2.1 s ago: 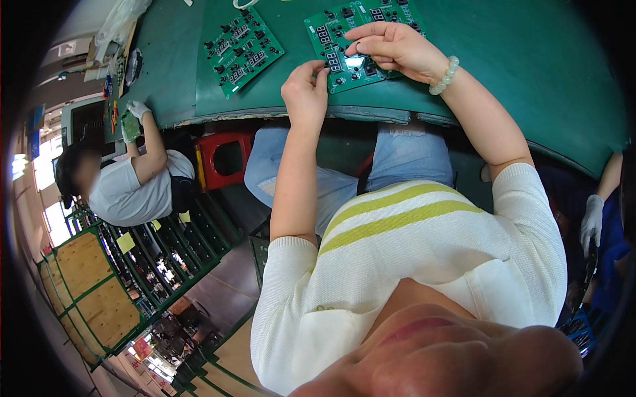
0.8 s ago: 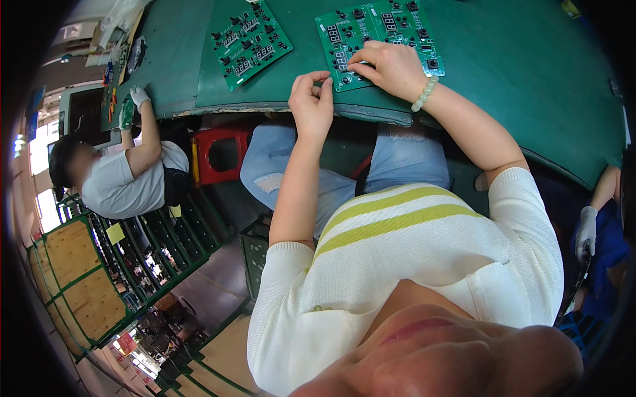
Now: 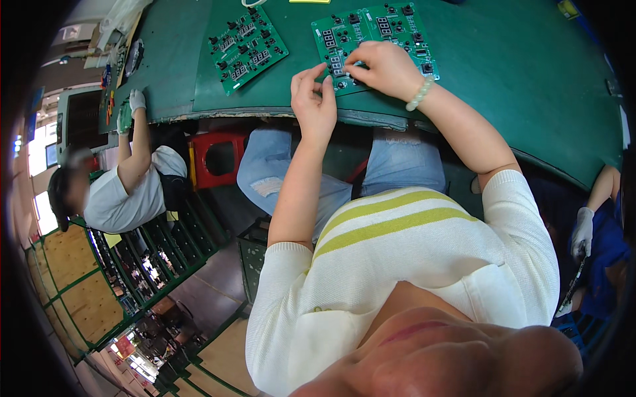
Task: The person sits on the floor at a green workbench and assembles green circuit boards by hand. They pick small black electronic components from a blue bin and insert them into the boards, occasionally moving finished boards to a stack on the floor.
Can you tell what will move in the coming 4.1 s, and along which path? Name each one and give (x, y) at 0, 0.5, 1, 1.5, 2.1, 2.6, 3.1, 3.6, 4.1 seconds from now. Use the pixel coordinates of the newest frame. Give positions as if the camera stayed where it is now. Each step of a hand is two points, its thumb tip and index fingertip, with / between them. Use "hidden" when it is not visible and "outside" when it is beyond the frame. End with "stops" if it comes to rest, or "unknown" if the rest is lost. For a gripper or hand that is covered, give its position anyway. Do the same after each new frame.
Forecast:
left hand: (331, 77)/(329, 67) (383, 93)/(380, 86) (347, 92)/(341, 87) (338, 92)/(332, 88) (337, 92)/(335, 84) (337, 92)/(333, 90) (337, 92)/(334, 88) (338, 91)/(334, 86) (328, 70)/(328, 67)
right hand: (348, 64)/(356, 66) (365, 43)/(341, 77) (352, 92)/(340, 96) (377, 28)/(366, 32) (391, 36)/(391, 33) (387, 54)/(388, 51) (390, 53)/(391, 53) (393, 24)/(390, 25) (416, 1)/outside

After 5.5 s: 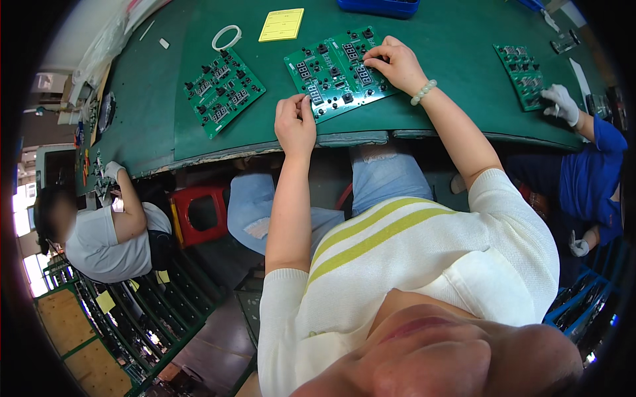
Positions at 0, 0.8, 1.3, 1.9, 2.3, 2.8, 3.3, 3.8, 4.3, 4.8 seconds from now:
right hand: (367, 63)/(368, 59) (375, 51)/(371, 47) (408, 55)/(398, 55) (399, 74)/(393, 69) (386, 78)/(385, 74) (389, 82)/(387, 79) (395, 74)/(389, 71) (403, 58)/(399, 59) (394, 74)/(390, 68) (385, 81)/(378, 77)

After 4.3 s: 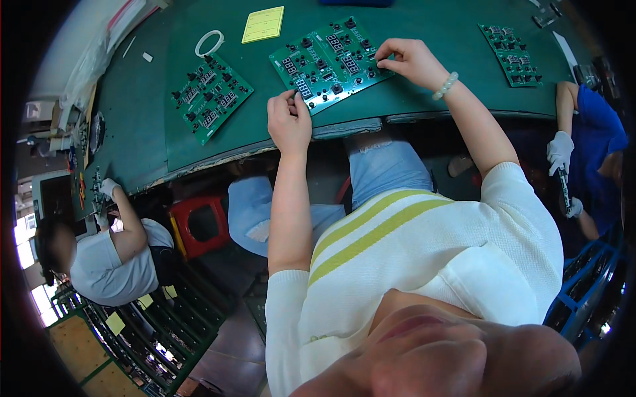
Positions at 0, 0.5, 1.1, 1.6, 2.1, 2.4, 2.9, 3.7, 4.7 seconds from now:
left hand: (298, 95)/(294, 94) (298, 96)/(294, 94) (298, 97)/(294, 95) (297, 99)/(292, 96) (298, 97)/(294, 96) (298, 98)/(293, 96) (299, 95)/(295, 93) (343, 65)/(340, 56) (341, 74)/(340, 72)
right hand: (381, 61)/(376, 55) (372, 69)/(365, 66) (368, 69)/(367, 66) (360, 57)/(363, 52) outside outside outside (342, 52)/(346, 65) (361, 25)/(349, 25)

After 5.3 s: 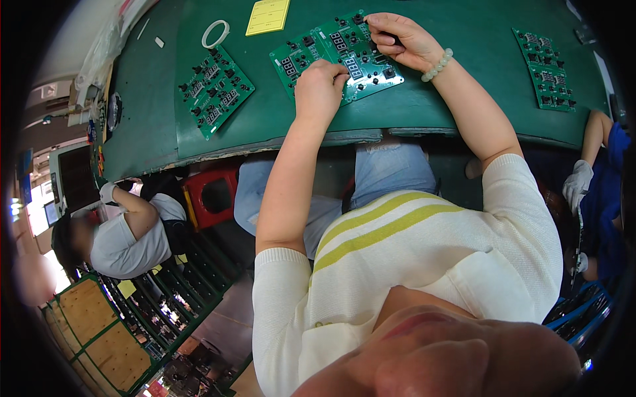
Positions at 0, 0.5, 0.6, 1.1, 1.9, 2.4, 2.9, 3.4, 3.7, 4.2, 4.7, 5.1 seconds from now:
green circuit board: (336, 58) (336, 58) (336, 58) (336, 58) (336, 58) (332, 63) (286, 64) (281, 91) (225, 194) (289, 301) (290, 302) (287, 306)
handful of small black components: (395, 40) hidden hidden hidden (402, 23) (403, 28) (399, 31) (402, 34) hidden hidden hidden hidden
left hand: (344, 77)/(343, 70) (303, 78)/(301, 70) (299, 86)/(297, 78) (335, 85)/(337, 76) (346, 90)/(347, 73) (355, 103)/(323, 56) (308, 99)/(279, 63) (305, 125)/(277, 90) (276, 198)/(234, 194) (306, 291)/(291, 300) (308, 299)/(295, 303) (294, 285)/(291, 299)
right hand: (374, 23)/(366, 25) (359, 94)/(359, 88) (358, 93)/(360, 88) (360, 93)/(362, 87) (391, 9)/(373, 6) (389, 10)/(375, 6) (387, 17)/(374, 14) (387, 18)/(373, 17) (389, 15)/(371, 13) outside outside outside

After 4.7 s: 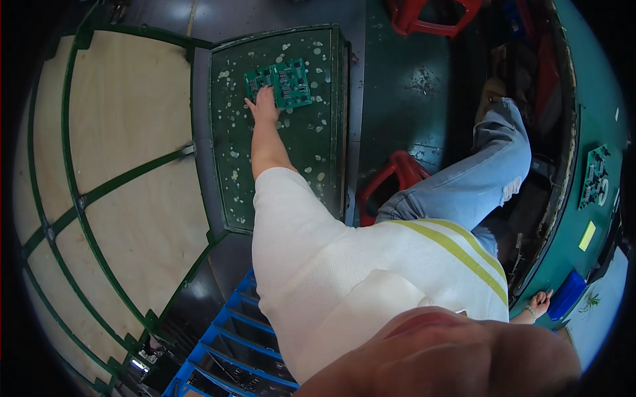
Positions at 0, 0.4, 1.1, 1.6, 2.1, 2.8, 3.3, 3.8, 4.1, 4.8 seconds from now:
green circuit board: (278, 85) (270, 81) (236, 75) (229, 66) stops
green circuit board: (595, 177) (595, 177) (595, 177) (595, 177) (595, 177) (595, 177) (594, 176) (591, 164) (470, 65) (295, 66)
left hand: (279, 107)/(268, 88) (300, 87)/(274, 80) (259, 87)/(244, 80) (266, 72)/(250, 75) (275, 67)/(263, 69) (542, 144)/(548, 138) (580, 199)/(597, 181) (568, 177)/(589, 163) (456, 109)/(458, 81) (284, 96)/(290, 71)
right hand: (549, 293)/(552, 284) (549, 292)/(553, 284) (552, 294)/(554, 286) (549, 297)/(551, 290) (549, 298)/(550, 289) (570, 230)/(573, 225) (576, 230)/(575, 221) (578, 230)/(577, 218) (576, 233)/(576, 220) (577, 240)/(576, 231)

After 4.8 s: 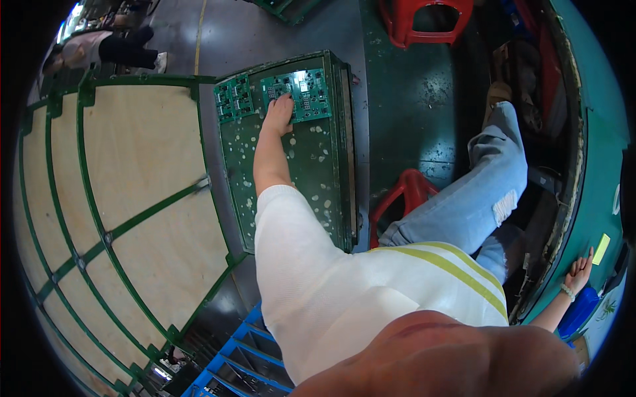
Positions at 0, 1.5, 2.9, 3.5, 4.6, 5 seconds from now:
green circuit board: (296, 96) (295, 78) hidden hidden hidden (473, 314)
green circuit board: (493, 378) (493, 378) (493, 378) (490, 358) (560, 298) (562, 300)
left hand: (289, 126)/(292, 102) (309, 110)/(324, 84) (575, 222)/(583, 215) (551, 285)/(555, 287) (532, 291)/(552, 293) (538, 291)/(541, 294)
right hand: (591, 258)/(591, 248) (590, 263)/(590, 254) (515, 368)/(518, 364) (487, 373)/(483, 375) (570, 307)/(571, 301) (569, 305)/(569, 299)

